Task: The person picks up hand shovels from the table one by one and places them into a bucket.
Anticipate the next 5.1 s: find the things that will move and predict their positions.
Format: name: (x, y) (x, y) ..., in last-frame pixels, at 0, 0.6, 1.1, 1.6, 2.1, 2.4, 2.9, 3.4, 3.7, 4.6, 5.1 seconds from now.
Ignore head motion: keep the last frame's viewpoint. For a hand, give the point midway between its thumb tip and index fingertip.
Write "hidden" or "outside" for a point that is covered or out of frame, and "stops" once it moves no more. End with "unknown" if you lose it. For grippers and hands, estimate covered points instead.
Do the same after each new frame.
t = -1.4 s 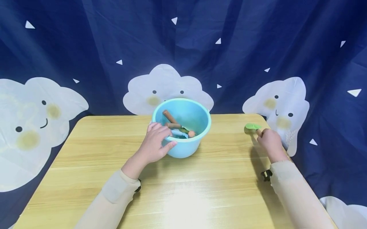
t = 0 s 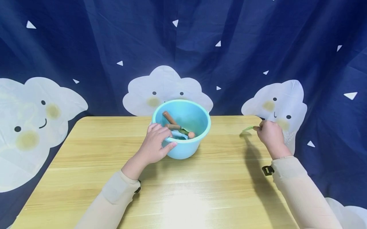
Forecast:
green hand shovel with wooden handle: (252, 128) (250, 130) (248, 132) (243, 134) (239, 136) (235, 138) (231, 140) (230, 139) (229, 139) (230, 131) (233, 124)
right hand: (259, 130) (255, 132) (253, 133) (249, 134) (244, 136) (240, 139) (235, 141) (234, 138) (232, 138) (236, 130) (238, 121)

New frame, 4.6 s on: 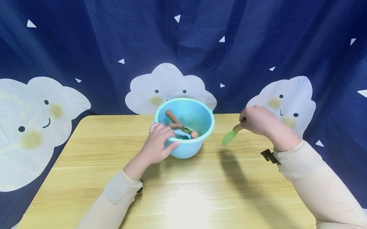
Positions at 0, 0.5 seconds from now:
green hand shovel with wooden handle: (235, 131) (237, 124)
right hand: (240, 129) (243, 121)

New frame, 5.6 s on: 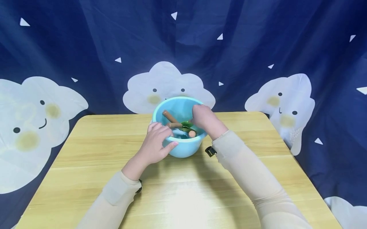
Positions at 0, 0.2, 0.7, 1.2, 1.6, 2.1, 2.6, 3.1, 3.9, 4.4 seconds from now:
right hand: (191, 120) (191, 121) (191, 123) (192, 126) (192, 125) (196, 123) (198, 125) (197, 130) (197, 138) (197, 138)

